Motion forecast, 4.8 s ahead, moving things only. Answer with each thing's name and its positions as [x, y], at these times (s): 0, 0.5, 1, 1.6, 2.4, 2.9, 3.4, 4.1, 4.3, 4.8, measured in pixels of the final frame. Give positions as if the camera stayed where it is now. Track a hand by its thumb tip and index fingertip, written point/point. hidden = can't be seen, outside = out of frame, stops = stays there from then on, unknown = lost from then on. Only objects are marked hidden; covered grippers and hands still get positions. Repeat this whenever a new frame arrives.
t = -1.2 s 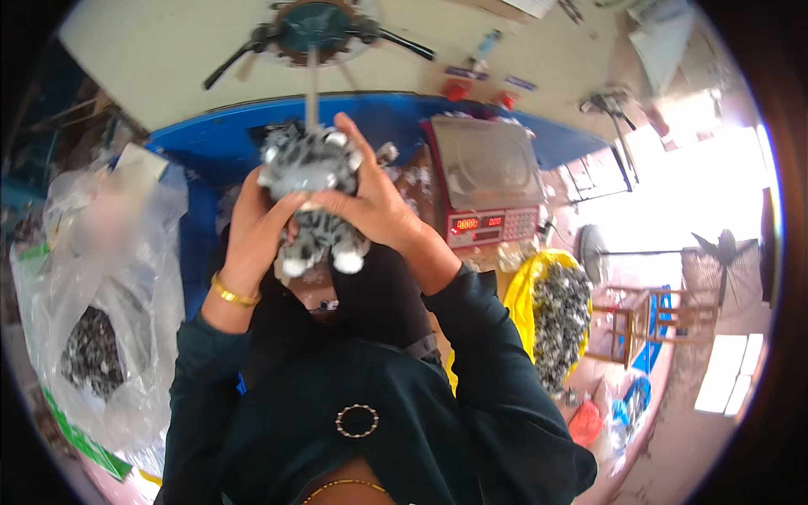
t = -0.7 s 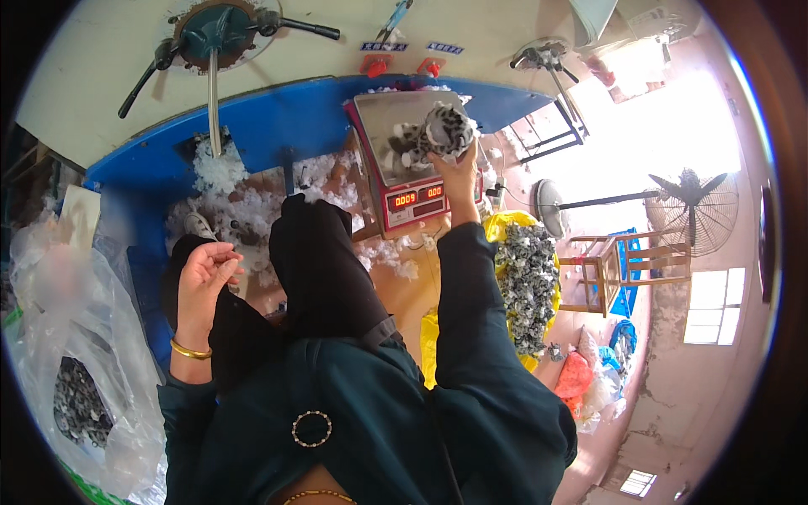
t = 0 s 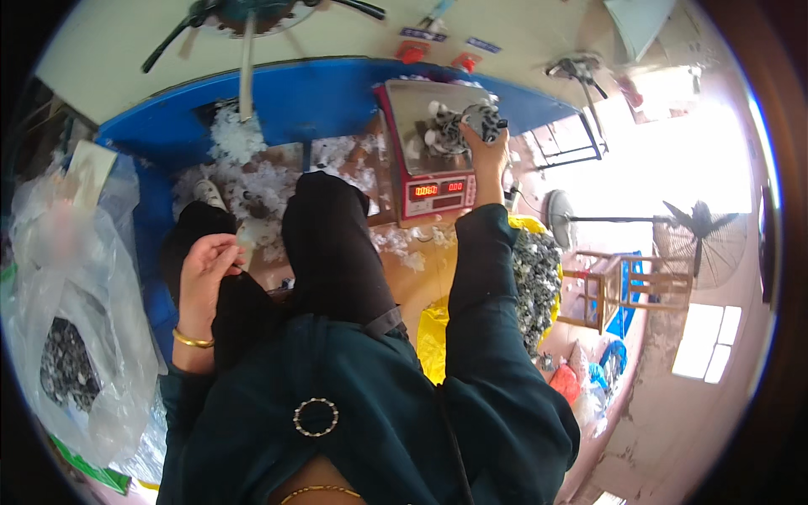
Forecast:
grey spotted plush toy skin: hidden hidden [71, 346] [207, 240] [260, 80] [251, 118] [243, 105] [249, 96] [251, 86] [251, 125]
left hand: [234, 248]/[235, 238] [65, 327]/[60, 326] [75, 351]/[71, 347] [179, 244]/[189, 211] [262, 111]/[257, 130] [256, 142]/[260, 163] [274, 137]/[261, 150] [238, 111]/[246, 132] [250, 90]/[258, 110] [274, 153]/[259, 149]
right hand: [463, 132]/[504, 123] [554, 219]/[574, 213] [431, 162]/[431, 145] [192, 227]/[199, 214] [253, 67]/[272, 60] [249, 96]/[270, 93] [242, 78]/[260, 68] [240, 50]/[260, 54] [244, 49]/[259, 52] [240, 82]/[256, 83]

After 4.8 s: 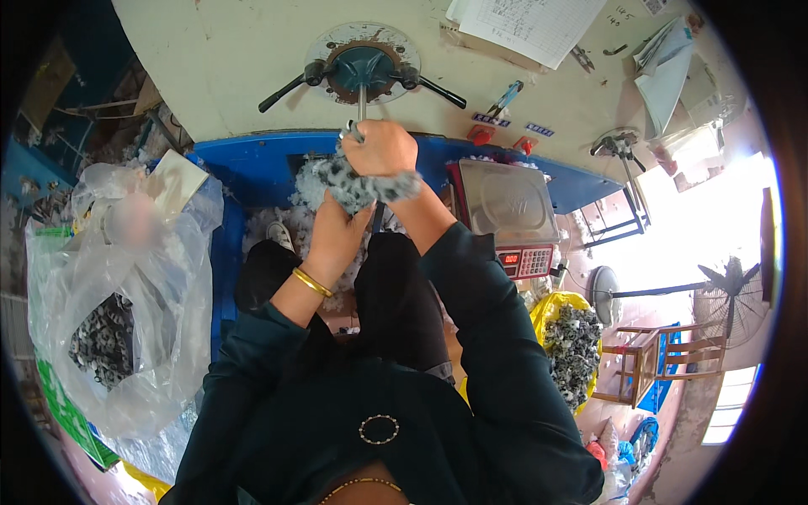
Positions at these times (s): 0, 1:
left hand: [371, 207]/[356, 201] [378, 221]/[375, 216]

